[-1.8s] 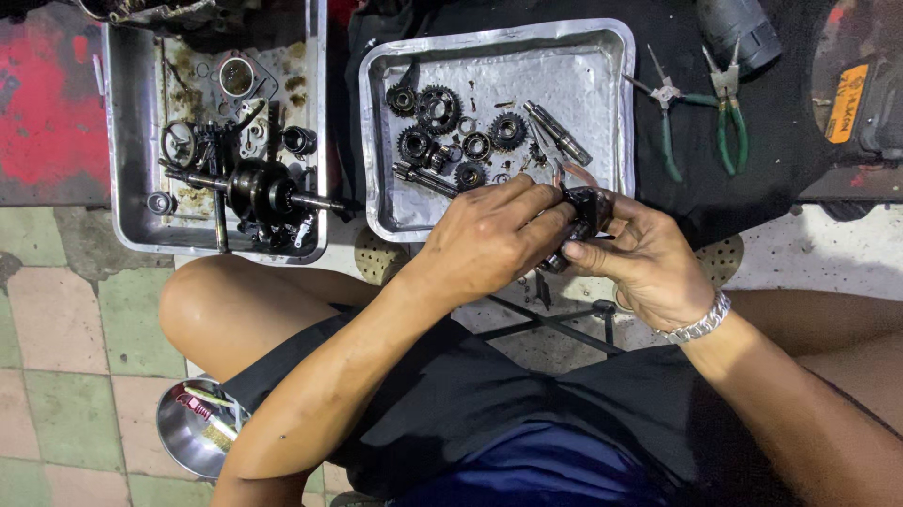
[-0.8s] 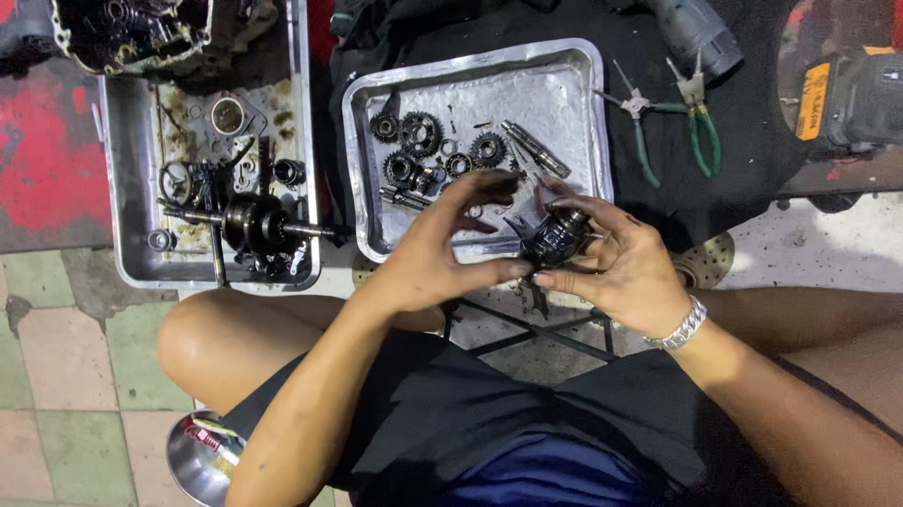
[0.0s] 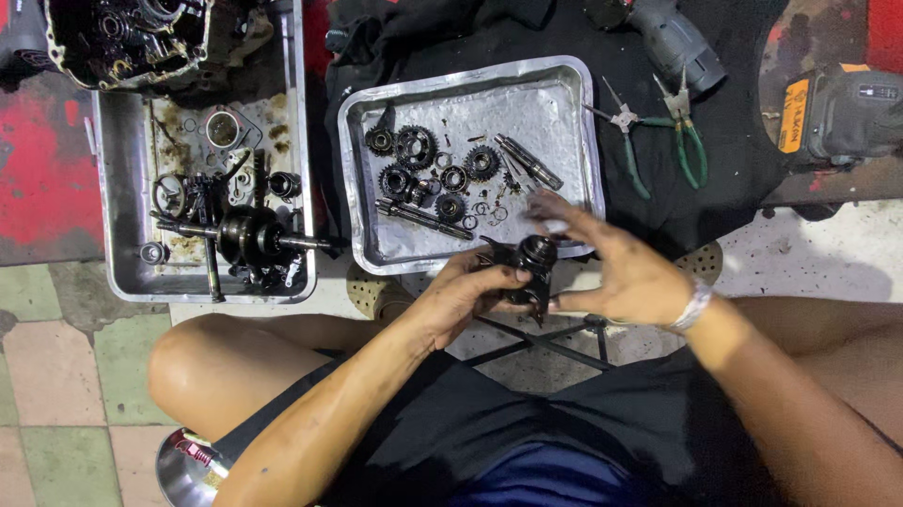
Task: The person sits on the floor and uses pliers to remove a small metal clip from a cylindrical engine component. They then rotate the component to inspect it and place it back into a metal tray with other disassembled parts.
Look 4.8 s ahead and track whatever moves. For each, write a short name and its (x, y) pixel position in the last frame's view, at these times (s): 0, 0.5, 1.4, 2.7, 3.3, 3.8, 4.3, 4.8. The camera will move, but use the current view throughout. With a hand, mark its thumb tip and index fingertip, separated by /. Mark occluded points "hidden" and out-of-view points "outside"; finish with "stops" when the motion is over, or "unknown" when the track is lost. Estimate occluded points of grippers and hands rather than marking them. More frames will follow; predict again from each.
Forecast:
black cylindrical gear shift drum with forks: (528, 273) (491, 218) (476, 208) (476, 217) (463, 204) (454, 207) (447, 212) (444, 216)
orange-handled needle-nose pliers: (533, 193) (533, 193) (533, 193) (523, 210) (513, 212) (551, 216) (544, 263) (505, 292)
left hand: (517, 273)/(520, 257) (477, 223)/(480, 212) (466, 217)/(465, 204) (458, 236)/(437, 214) (451, 228)/(427, 209) (449, 233)/(434, 204) (461, 238)/(437, 208) (462, 240)/(437, 204)
right hand: (549, 304)/(547, 197) (663, 213)/(744, 221) (680, 207)/(703, 216) (590, 247)/(575, 238) (537, 233)/(548, 213) (554, 229)/(543, 234) (560, 278)/(565, 264) (548, 310)/(563, 281)

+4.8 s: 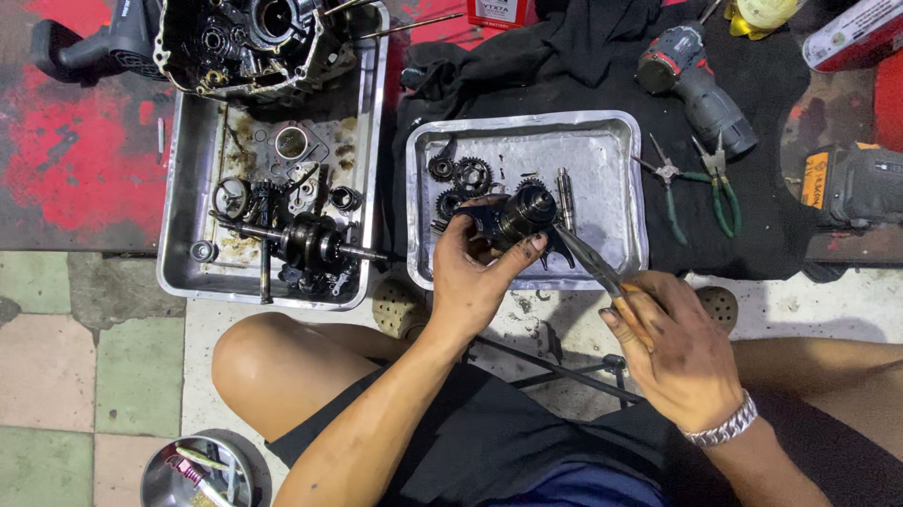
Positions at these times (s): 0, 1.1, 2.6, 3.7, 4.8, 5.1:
black cylindrical gear shift drum with forks: (519, 220) (526, 225) (531, 234) (535, 245) (526, 233) (532, 235)
orange-handled needle-nose pliers: (610, 280) (611, 284) (626, 294) (631, 296) (588, 302) (574, 296)
left hand: (536, 242)/(511, 209) (547, 249)/(518, 210) (521, 258)/(515, 228) (520, 260)/(530, 234) (502, 220)/(526, 227) (507, 225)/(532, 230)
right hand: (606, 318)/(621, 292) (604, 306)/(630, 293) (606, 319)/(611, 325) (620, 325)/(579, 315) (598, 320)/(563, 349) (588, 316)/(552, 341)

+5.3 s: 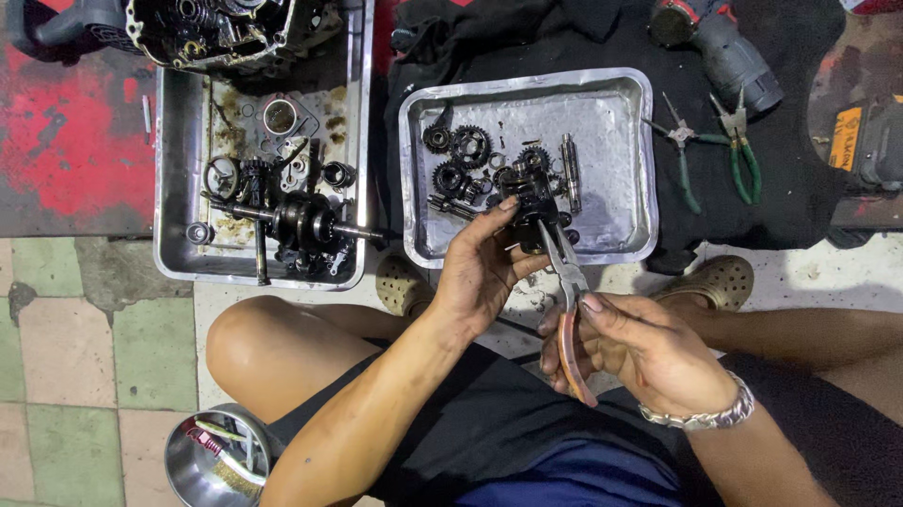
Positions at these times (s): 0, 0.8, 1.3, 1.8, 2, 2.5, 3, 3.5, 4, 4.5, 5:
black cylindrical gear shift drum with forks: (532, 213) (532, 210) (530, 210) (530, 212) (535, 218) (555, 246) (565, 251) (573, 252) stops
orange-handled needle-nose pliers: (571, 286) (572, 284) (576, 286) (570, 296) (593, 299) (644, 253) (627, 256) (625, 319) (623, 326) (627, 324) (623, 334)
left hand: (504, 205)/(529, 206) (506, 206)/(525, 212) (507, 206)/(528, 214) (508, 203)/(532, 205) (511, 203)/(537, 206) (536, 221)/(559, 238) (547, 229)/(568, 241) (558, 247)/(562, 248) (560, 249)/(563, 246) (561, 252)/(558, 250) (554, 257)/(555, 253)
right hand: (597, 300)/(552, 329) (597, 285)/(558, 329) (598, 284)/(574, 334) (585, 309)/(530, 324) (594, 323)/(566, 321) (581, 246)/(615, 213) (587, 265)/(616, 231) (592, 301)/(626, 272) (592, 295)/(623, 274) (591, 302)/(625, 278) (591, 302)/(621, 278)

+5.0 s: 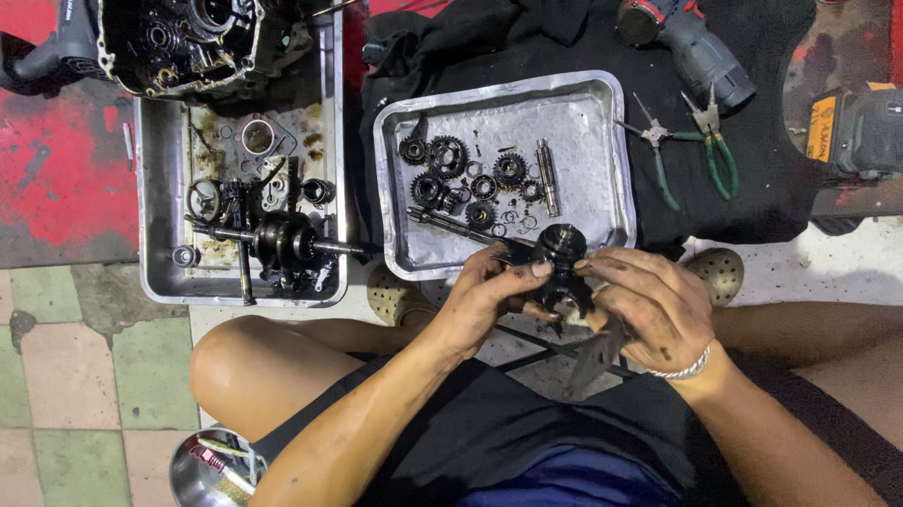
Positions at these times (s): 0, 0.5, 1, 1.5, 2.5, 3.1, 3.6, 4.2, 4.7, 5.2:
black cylindrical gear shift drum with forks: (557, 265) (534, 246) (541, 252) (530, 248) (516, 234) (517, 233) (515, 233) (488, 203) (485, 208) (462, 234)
orange-handled needle-nose pliers: (607, 342) (635, 218) (632, 214) (617, 233) (575, 291) (574, 290) (580, 284) (565, 327) (591, 302) (599, 239)
left hand: (537, 267)/(539, 261) (512, 228)/(538, 242) (523, 241)/(540, 249) (512, 233)/(535, 243) (510, 224)/(517, 232) (514, 223)/(518, 230) (516, 225)/(517, 229) (480, 199)/(485, 207) (469, 199)/(484, 205) (444, 229)/(462, 231)
right hand: (575, 312)/(602, 287) (581, 243)/(597, 224) (584, 250)/(586, 231) (607, 250)/(583, 250) (580, 301)/(558, 317) (581, 295)/(560, 316) (578, 297)/(592, 329) (557, 337)/(577, 357) (583, 312)/(602, 341) (592, 266)/(608, 245)

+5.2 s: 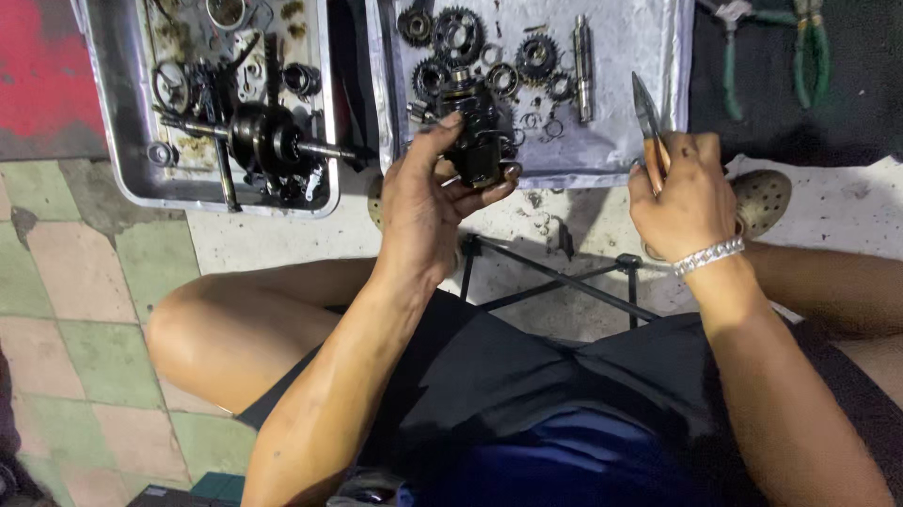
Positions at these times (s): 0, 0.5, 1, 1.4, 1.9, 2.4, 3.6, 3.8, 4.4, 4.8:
black cylindrical gear shift drum with forks: (473, 132) (471, 136) (586, 163) (598, 174) (597, 174) (591, 175) (574, 169) (577, 172) (567, 167) (571, 173)
orange-handled needle-nose pliers: (653, 138) (642, 100) (646, 89) stops
left hand: (448, 125)/(474, 129) (450, 134)/(466, 137) (568, 178)/(553, 160) (571, 181)/(567, 178) (570, 179)/(566, 173) (563, 175)/(556, 177) (557, 172)/(546, 161) (558, 175)/(544, 159) (550, 165)/(542, 162) (552, 172)/(545, 169)
right hand: (638, 175)/(661, 147) (634, 151)/(664, 109) (620, 184)/(619, 124) (640, 191)/(636, 133) (672, 153)/(645, 130) (732, 109)/(631, 107) (705, 109)/(651, 112) (675, 117)/(611, 114) (718, 98)/(639, 120) (631, 146)/(596, 133)

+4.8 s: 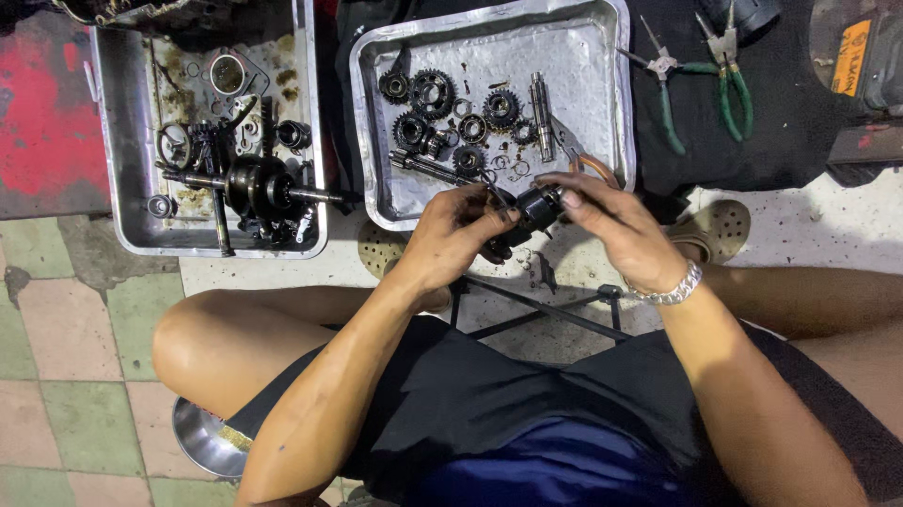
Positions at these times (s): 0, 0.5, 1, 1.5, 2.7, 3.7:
black cylindrical gear shift drum with forks: (529, 217) (537, 217) (539, 222) (540, 228) (471, 179) (503, 179)
orange-handled needle-nose pliers: (574, 152) (574, 152) (574, 152) (574, 152) (576, 158) (618, 161)
left hand: (512, 216)/(507, 213) (531, 235)/(514, 217) (527, 244)/(515, 212) (530, 252)/(517, 207) (493, 199)/(464, 166) (507, 217)/(477, 165)
right hand: (577, 193)/(549, 183) (560, 233)/(551, 182) (553, 249)/(548, 203) (554, 257)/(554, 210) (567, 212)/(589, 166) (612, 185)/(635, 159)

